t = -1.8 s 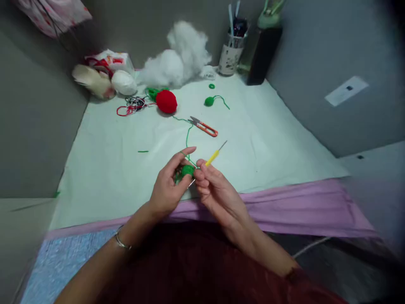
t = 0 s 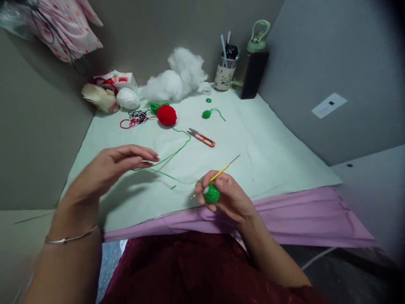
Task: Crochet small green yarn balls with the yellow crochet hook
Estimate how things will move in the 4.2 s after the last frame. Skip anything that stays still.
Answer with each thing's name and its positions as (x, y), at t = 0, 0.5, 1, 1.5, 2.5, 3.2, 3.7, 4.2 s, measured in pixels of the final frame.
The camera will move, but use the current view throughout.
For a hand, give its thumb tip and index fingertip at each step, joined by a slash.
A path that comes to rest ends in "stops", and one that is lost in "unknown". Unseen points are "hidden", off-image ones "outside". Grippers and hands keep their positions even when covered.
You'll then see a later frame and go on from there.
yellow crochet hook: (219, 174) (213, 177) (231, 169) (231, 181) (232, 180) (238, 166) (247, 167) (253, 190)
green crocheted ball with white stuffing: (212, 194) (215, 205) (207, 181) (204, 177) (197, 180) (198, 183) (201, 188) (199, 187)
long green yarn strand: (168, 157) (143, 167) (165, 161) (157, 161) (159, 162) stops
left hand: (146, 158)/(148, 160) (179, 149)/(179, 182) (160, 202)/(174, 201) (201, 184)/(193, 151) (199, 187)/(188, 149) (201, 191)/(194, 152) (202, 197)/(205, 162) (200, 192)/(203, 160)
right hand: (213, 179)/(204, 186) (217, 180)/(203, 197) (211, 165)/(200, 171) (213, 170)/(202, 167) (206, 174)/(203, 170) (225, 167)/(217, 170) (232, 173)/(222, 176) (219, 191)/(206, 190)

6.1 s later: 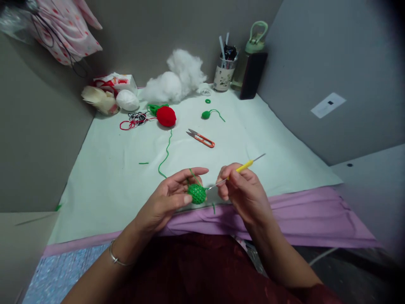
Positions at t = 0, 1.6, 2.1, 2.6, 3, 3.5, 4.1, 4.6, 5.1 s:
yellow crochet hook: (240, 169) hidden (247, 198) (243, 180) (241, 188) (235, 186) (229, 174) stops
green crocheted ball with white stuffing: (197, 193) (204, 189) (200, 194) (194, 205) (199, 193) (200, 198) (196, 191) (196, 190) (199, 195)
left hand: (197, 198)/(206, 171) (205, 193)/(207, 169) (204, 195)/(206, 168) (198, 207)/(209, 182) (206, 203)/(206, 172) (210, 208)/(205, 176) (192, 185)/(204, 172) (198, 188)/(206, 174) (202, 197)/(205, 173)

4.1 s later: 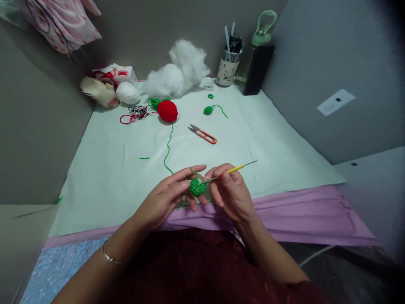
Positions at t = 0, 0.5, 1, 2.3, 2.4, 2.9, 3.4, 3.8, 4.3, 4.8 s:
yellow crochet hook: (232, 171) (232, 173) (232, 172) (224, 171) (227, 171) (228, 178) (237, 184) (238, 191) (240, 176) (245, 180)
green crocheted ball with white stuffing: (197, 187) (197, 186) (200, 191) (199, 186) (199, 187) (196, 189) (198, 196) (200, 196) stops
left hand: (194, 180)/(206, 168) (199, 184)/(208, 170) (203, 193)/(207, 169) (202, 183)/(197, 163) (203, 188)/(196, 162) (203, 196)/(188, 151) (203, 201)/(193, 152) (202, 205)/(194, 152) (203, 198)/(195, 154) (203, 201)/(200, 157)
right hand: (222, 172)/(214, 176) (222, 176)/(214, 179) (223, 176)/(215, 181) (216, 169)/(209, 174) (218, 169)/(211, 174) (213, 180)/(206, 179) (215, 190)/(213, 179) (212, 190)/(209, 189) (224, 181)/(217, 183) (224, 190)/(217, 192)

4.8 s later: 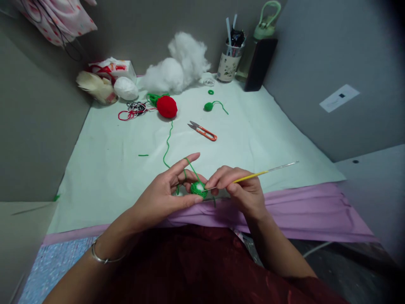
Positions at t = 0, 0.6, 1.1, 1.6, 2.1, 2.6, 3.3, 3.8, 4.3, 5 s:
yellow crochet hook: (247, 177) (254, 190) (231, 226) (221, 228) (227, 213) (224, 214) (259, 190) (255, 168) (244, 175) (250, 177)
green crocheted ball with white stuffing: (199, 190) (197, 188) (195, 180) (202, 187) (195, 176) (204, 179) (191, 192) (198, 184) stops
long green yarn strand: (166, 154) (166, 153) (168, 149) (167, 149) (167, 145) (166, 147) (171, 146) stops
left hand: (204, 198)/(200, 154) (206, 194)/(196, 152) (202, 183)/(187, 145) (204, 182)/(194, 152) (197, 174)/(183, 147) (205, 179)/(196, 151) (197, 194)/(203, 155) (199, 190)/(205, 157) (207, 194)/(203, 154) (202, 186)/(204, 168)
right hand: (225, 188)/(217, 189) (220, 193)/(210, 195) (206, 195)/(193, 194) (201, 194)/(192, 194) (206, 190)/(197, 182) (209, 190)/(201, 184) (225, 189)/(215, 187) (243, 168)/(233, 173) (222, 179)/(216, 176) (225, 172)/(219, 169)

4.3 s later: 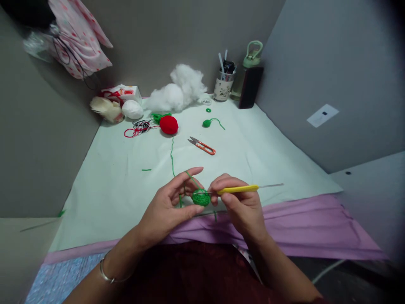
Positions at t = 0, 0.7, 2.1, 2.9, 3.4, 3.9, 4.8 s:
yellow crochet hook: (239, 189) (245, 190) (249, 191) (242, 196) (243, 184) (254, 202) (232, 216)
green crocheted ball with white stuffing: (201, 198) (200, 196) (194, 193) (200, 200) (199, 199) (198, 195) (198, 194)
left hand: (207, 207)/(203, 169) (202, 200)/(204, 182) (191, 186)/(201, 185) (200, 204)/(206, 180) (203, 209)/(205, 182) (201, 202)/(204, 180) (203, 198)/(197, 168)
right hand: (220, 193)/(214, 190) (222, 186)/(217, 183) (227, 188)/(220, 187) (218, 193)/(213, 191) (226, 188)/(219, 189) (225, 201)/(214, 198) (208, 200)/(198, 193)

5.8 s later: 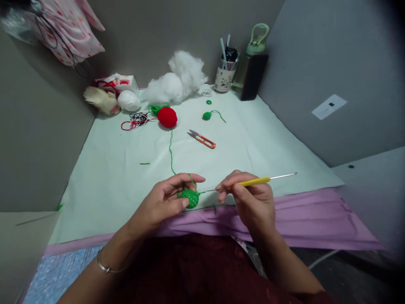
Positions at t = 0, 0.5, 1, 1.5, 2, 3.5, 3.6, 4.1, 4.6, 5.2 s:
yellow crochet hook: (251, 182) (239, 181) (244, 188) (250, 184) (225, 229) (245, 180) (243, 177) (243, 187) (245, 180) (223, 234)
green crocheted ball with white stuffing: (189, 198) (201, 199) (198, 193) (195, 192) (195, 188) (196, 202) (194, 203) (201, 197) (198, 197) (198, 190)
left hand: (194, 201)/(202, 180) (201, 205)/(207, 178) (204, 203)/(204, 167) (199, 199)/(205, 169) (201, 192)/(199, 167) (197, 189)/(212, 173) (195, 189)/(212, 175) (207, 209)/(205, 169) (207, 208)/(204, 171) (200, 191)/(196, 165)
right hand: (232, 185)/(226, 185) (222, 185)/(214, 186) (220, 188)/(214, 186) (226, 188)/(216, 190) (205, 197)/(193, 198) (226, 184)/(218, 185) (227, 181)/(221, 183) (220, 190)/(212, 189) (225, 188)/(218, 191) (202, 199)/(192, 200)

